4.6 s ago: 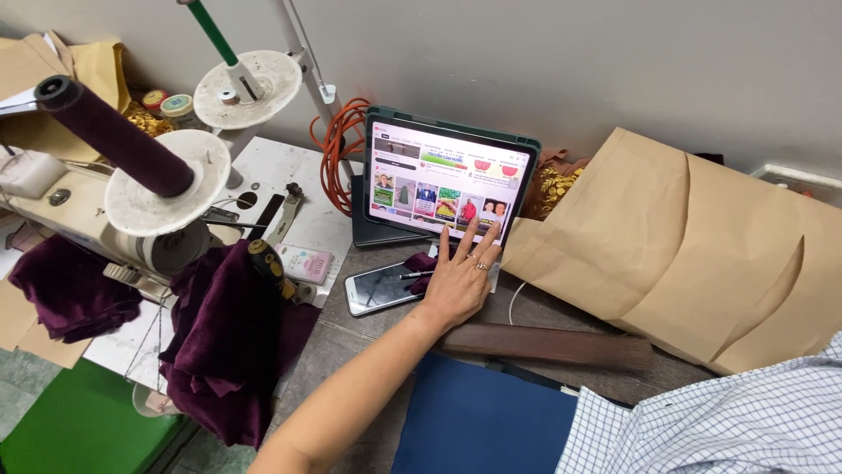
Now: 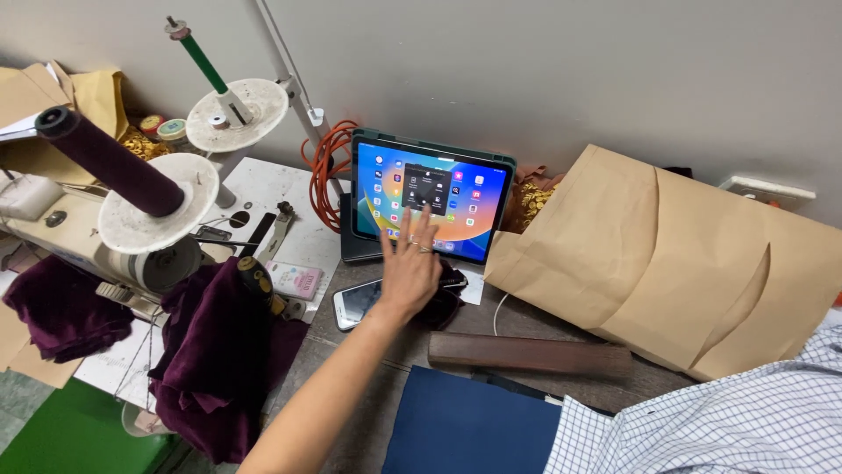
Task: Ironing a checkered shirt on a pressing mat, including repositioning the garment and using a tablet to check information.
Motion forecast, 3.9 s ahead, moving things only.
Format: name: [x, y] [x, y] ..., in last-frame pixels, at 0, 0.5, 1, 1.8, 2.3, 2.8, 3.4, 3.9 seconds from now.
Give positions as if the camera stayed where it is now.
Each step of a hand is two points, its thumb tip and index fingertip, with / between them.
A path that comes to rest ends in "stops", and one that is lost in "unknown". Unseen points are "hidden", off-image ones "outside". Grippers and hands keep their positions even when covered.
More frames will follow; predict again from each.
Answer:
white checkered shirt: [730, 428] [730, 428] [730, 428] outside outside outside outside outside
left hand: [436, 259]/[437, 226] [420, 244]/[420, 213] [492, 405]/[498, 368] outside outside outside outside outside

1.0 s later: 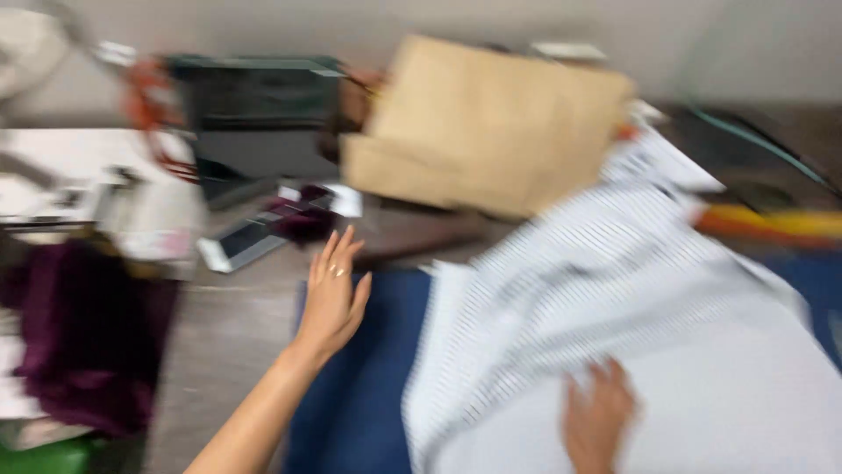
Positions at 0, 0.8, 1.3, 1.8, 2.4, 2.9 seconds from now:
white checkered shirt: [612, 349] [613, 354] [634, 363] [646, 473] [641, 430] [675, 452]
left hand: [364, 277]/[362, 245] [460, 466]/[422, 461] [454, 423]/[451, 457] outside outside outside
right hand: [571, 379]/[590, 365] outside outside outside [717, 297]/[705, 303] [774, 292]/[782, 299]

